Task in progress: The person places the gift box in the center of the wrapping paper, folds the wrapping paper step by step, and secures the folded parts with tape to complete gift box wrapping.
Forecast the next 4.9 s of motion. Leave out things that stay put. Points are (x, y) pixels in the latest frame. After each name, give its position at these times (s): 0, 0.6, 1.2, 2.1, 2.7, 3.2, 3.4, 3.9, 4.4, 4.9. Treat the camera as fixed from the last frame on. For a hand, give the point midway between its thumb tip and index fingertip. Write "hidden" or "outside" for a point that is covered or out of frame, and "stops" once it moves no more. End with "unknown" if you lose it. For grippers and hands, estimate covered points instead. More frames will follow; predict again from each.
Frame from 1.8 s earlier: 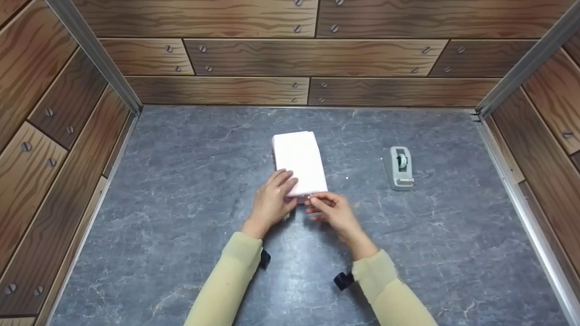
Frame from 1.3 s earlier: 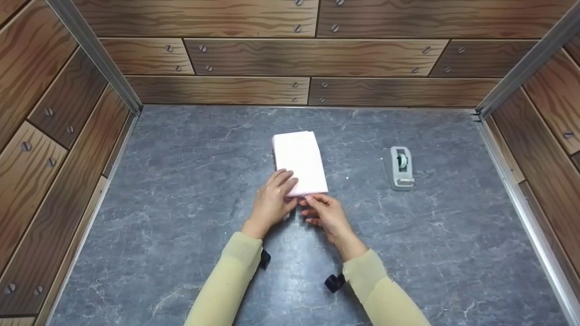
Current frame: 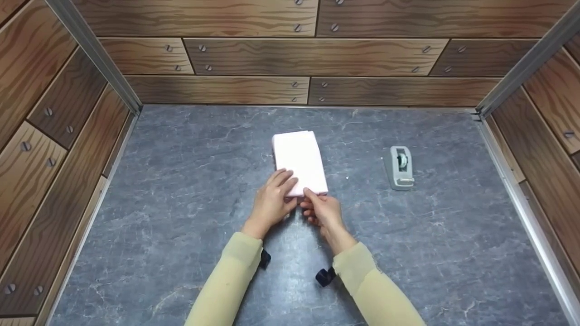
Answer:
gift box in pink wrapping paper: (299, 167) (299, 166) (299, 167) (299, 166) (299, 167) (299, 167) (300, 167) (302, 165) (307, 166) (312, 174)
left hand: (305, 191) (305, 192) (305, 191) (305, 192) (302, 190) (289, 176) (289, 175) (292, 176) (293, 181) (299, 189)
right hand: (312, 198) (312, 203) (311, 206) (309, 209) (330, 196) (338, 175) (332, 175) (330, 181) (335, 184) (340, 191)

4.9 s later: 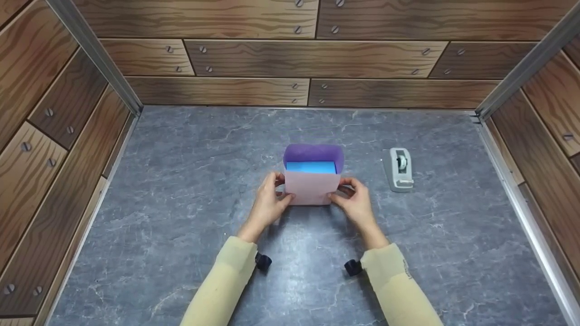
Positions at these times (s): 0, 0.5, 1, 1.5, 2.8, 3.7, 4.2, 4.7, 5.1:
left hand: (298, 190) (298, 182) (299, 180) (300, 181) (296, 175) (297, 178) (297, 179) (298, 176) (310, 185)
right hand: (340, 193) (342, 185) (340, 182) (341, 183) (341, 184) (340, 183) (341, 176) stops

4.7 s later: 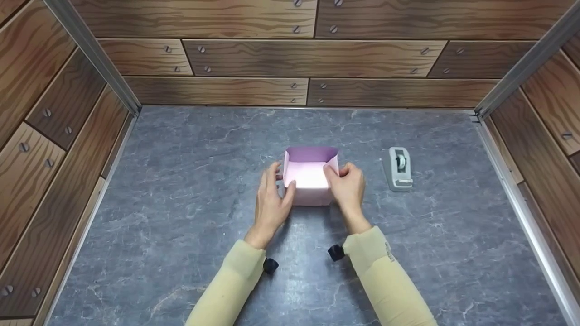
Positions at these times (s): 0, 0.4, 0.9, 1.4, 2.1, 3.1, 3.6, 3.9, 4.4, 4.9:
left hand: (297, 176) (309, 185) stops
right hand: (340, 177) (340, 177) (341, 178) (342, 173) (341, 171) (343, 177) (344, 181) (345, 181) (345, 174) (347, 165)

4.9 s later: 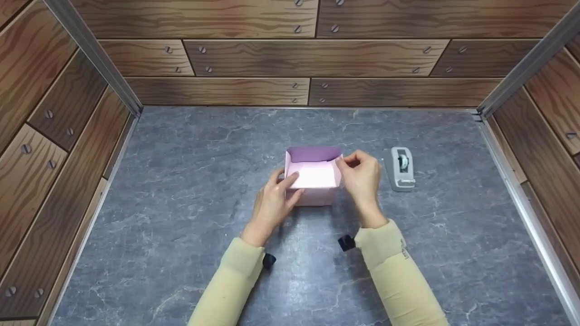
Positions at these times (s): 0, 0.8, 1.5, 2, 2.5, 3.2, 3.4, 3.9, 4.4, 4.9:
right hand: (349, 166) (348, 167) (345, 179) (338, 182) (329, 184) (319, 183) (322, 183) (342, 190) (331, 189) (320, 184)

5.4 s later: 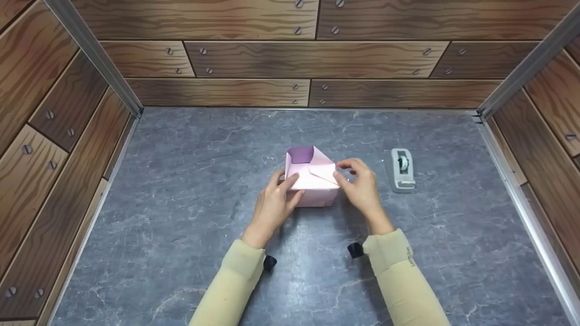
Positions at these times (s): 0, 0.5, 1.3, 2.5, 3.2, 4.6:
right hand: (342, 173) (332, 170) (331, 167) (329, 159) (325, 154) (332, 186)

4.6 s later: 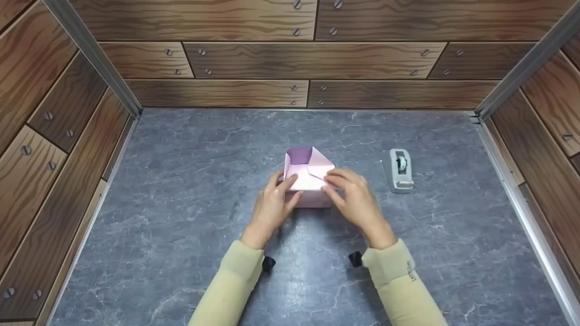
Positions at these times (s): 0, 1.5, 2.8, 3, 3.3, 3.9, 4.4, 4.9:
left hand: (308, 187) (296, 185) (294, 185) (293, 183) (293, 180) (293, 166) (296, 163) (295, 179)

